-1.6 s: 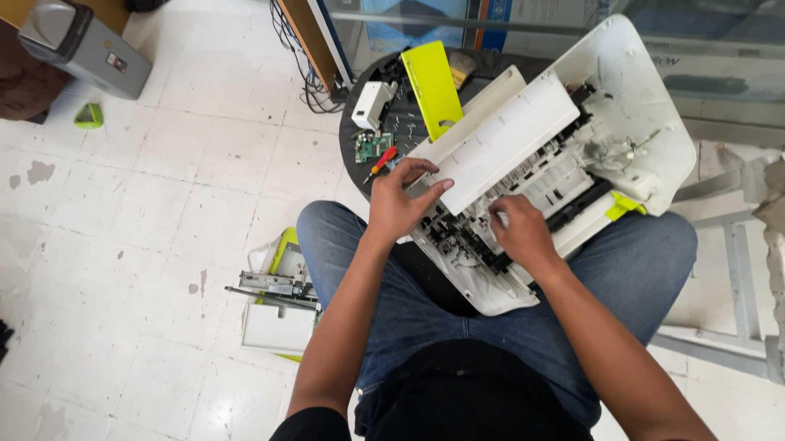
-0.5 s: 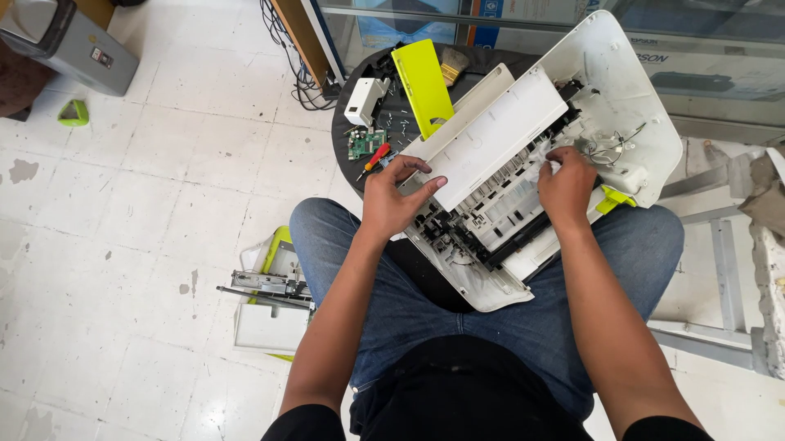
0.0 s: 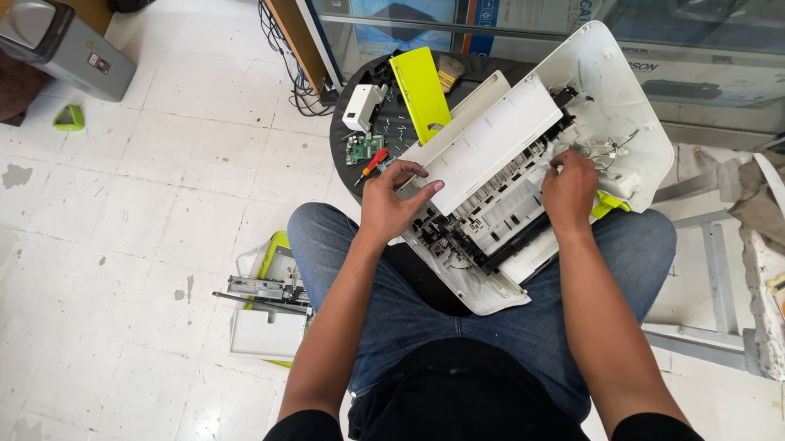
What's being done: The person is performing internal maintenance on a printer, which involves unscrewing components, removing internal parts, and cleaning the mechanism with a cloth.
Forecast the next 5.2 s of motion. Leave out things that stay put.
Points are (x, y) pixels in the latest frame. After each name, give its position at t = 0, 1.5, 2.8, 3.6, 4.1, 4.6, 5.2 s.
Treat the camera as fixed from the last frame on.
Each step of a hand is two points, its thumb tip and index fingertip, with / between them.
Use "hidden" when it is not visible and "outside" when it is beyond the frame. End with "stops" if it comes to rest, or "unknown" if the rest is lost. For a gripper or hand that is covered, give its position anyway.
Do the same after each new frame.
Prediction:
small white cleaning cloth: (543, 175) (544, 182) (473, 233) (488, 232) (492, 223) (500, 217) (505, 214)
right hand: (554, 171)/(555, 164) (559, 180)/(561, 171) (476, 234)/(470, 230) (495, 230)/(495, 225) (501, 219)/(499, 215) (509, 211)/(505, 206) (516, 203)/(512, 201)

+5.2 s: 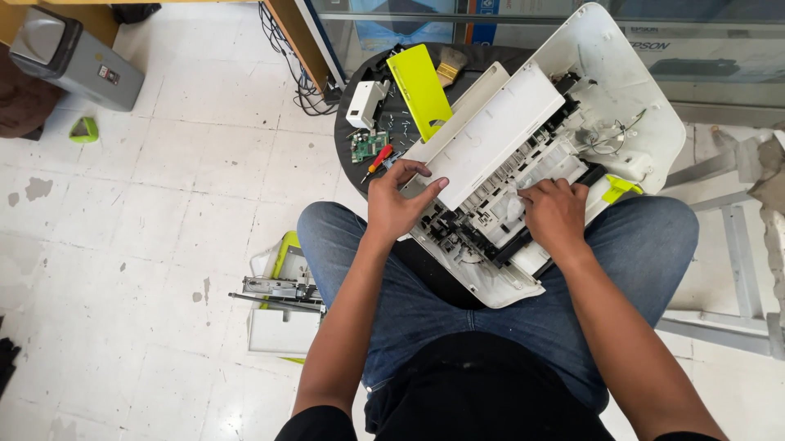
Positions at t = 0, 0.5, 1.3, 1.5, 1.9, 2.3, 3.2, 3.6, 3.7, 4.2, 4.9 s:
small white cleaning cloth: (514, 207) (521, 200) (534, 192) (531, 190) (537, 184) (538, 172) hidden hidden hidden hidden (505, 235)
right hand: (525, 196)/(521, 194) (530, 188)/(526, 187) (543, 181)/(540, 177) (543, 181)/(541, 180) (552, 174)/(549, 173) (555, 165)/(551, 161) (554, 187)/(556, 192) (534, 204)/(539, 208) (532, 207)/(537, 209) (512, 229)/(517, 232) (499, 234)/(497, 233)

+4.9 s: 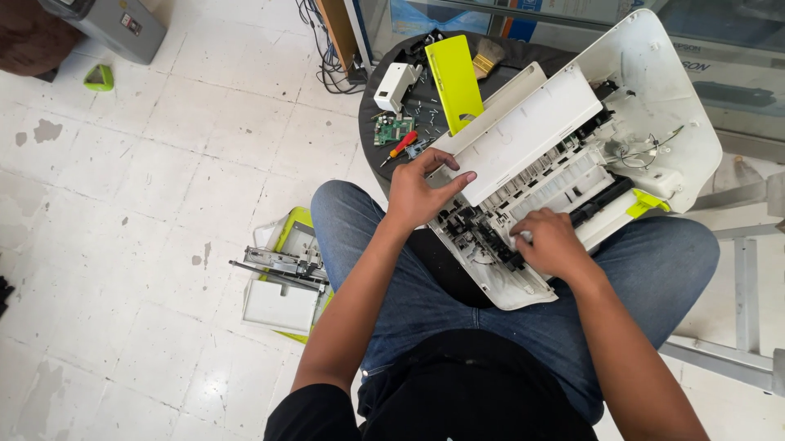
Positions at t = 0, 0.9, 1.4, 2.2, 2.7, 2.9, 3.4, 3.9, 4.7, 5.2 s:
white open printer body: (568, 167) (558, 169) (561, 166) (557, 167) (550, 165) (544, 167) (555, 165) (563, 167) (575, 172) (589, 174)
small white cleaning cloth: (522, 238) hidden hidden hidden hidden hidden hidden hidden (549, 222) (575, 215)
left hand: (472, 175)/(455, 166) (470, 175)/(454, 165) (468, 178)/(452, 167) (467, 175)/(450, 166) (462, 175)/(445, 167) (460, 174)/(444, 166) (467, 180)/(450, 172) (473, 186)/(455, 178) (483, 192)/(468, 179) (504, 185)/(470, 133)
right hand: (517, 236)/(515, 235) (495, 250)/(497, 250) (498, 254)/(499, 250) (499, 258)/(496, 251) (497, 256)/(499, 251) (497, 257)/(505, 253) (493, 259)/(498, 247) (485, 256)/(482, 255) (549, 211)/(553, 207) (581, 203)/(582, 188)

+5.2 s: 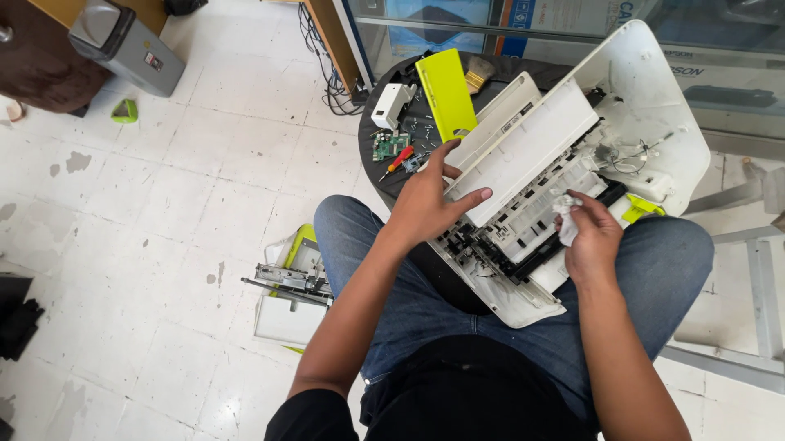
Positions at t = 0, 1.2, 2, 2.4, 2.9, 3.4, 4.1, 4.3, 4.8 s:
small white cleaning cloth: (567, 219) (522, 205) (500, 228) (494, 232) (503, 229) (501, 228) (500, 233) (496, 235) (498, 226)
left hand: (485, 191)/(453, 144) (504, 187)/(477, 162) (500, 188)/(473, 162) (497, 188)/(472, 161) stops
right hand: (571, 207)/(571, 193) (522, 208)/(522, 195) (502, 227)/(498, 220) (497, 230)/(497, 226) (493, 231)/(504, 219) (492, 233)/(504, 217) (496, 232)/(487, 229) (494, 233)/(486, 232) (491, 233)/(499, 218)

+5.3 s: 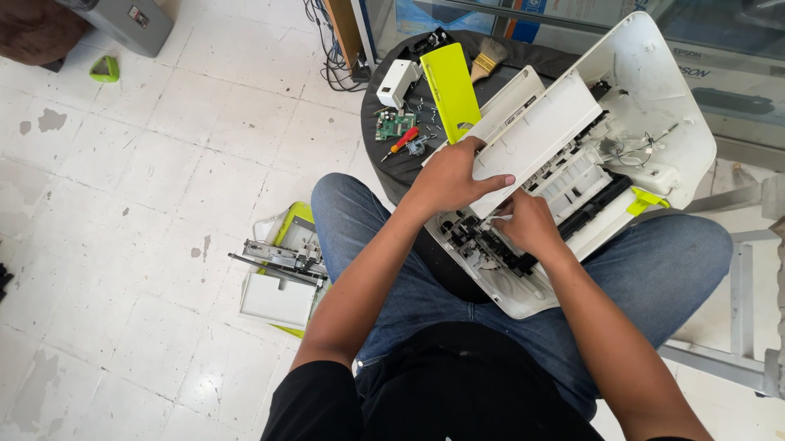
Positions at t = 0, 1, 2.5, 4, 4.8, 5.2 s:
small white cleaning cloth: (502, 218) (498, 217) (506, 219) (497, 217) (522, 207) (530, 205)
right hand: (497, 222)/(504, 206) (491, 223)/(503, 208) (500, 221)/(500, 212) (493, 223)/(504, 208) (513, 217)/(518, 198) (527, 205)/(520, 195)

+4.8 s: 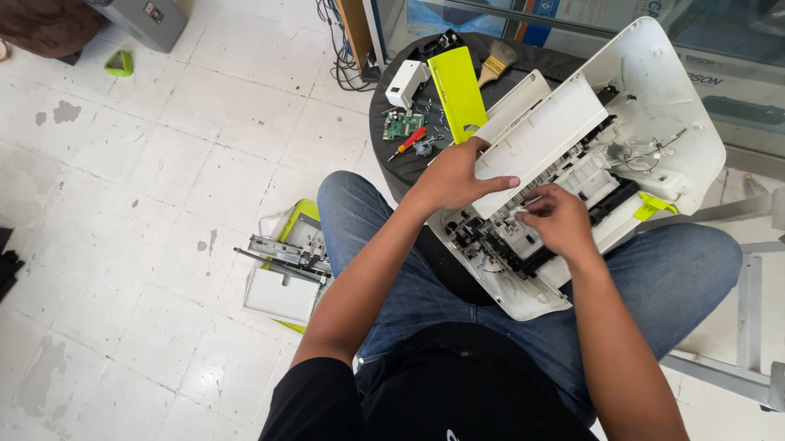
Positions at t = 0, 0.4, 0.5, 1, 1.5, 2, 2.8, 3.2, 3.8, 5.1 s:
small white cleaning cloth: (529, 209) (537, 207) (545, 204) (565, 192) (589, 189) (537, 198) (516, 203) (517, 203) (556, 189) (545, 196)
right hand: (519, 219)/(525, 200) (534, 208)/(527, 197) (541, 204)/(534, 194) (559, 194)/(569, 180) (572, 189)/(586, 177) (530, 203)/(538, 185) (511, 209)/(530, 185) (515, 208)/(530, 187) (547, 188)/(549, 179) (539, 196)/(538, 189)

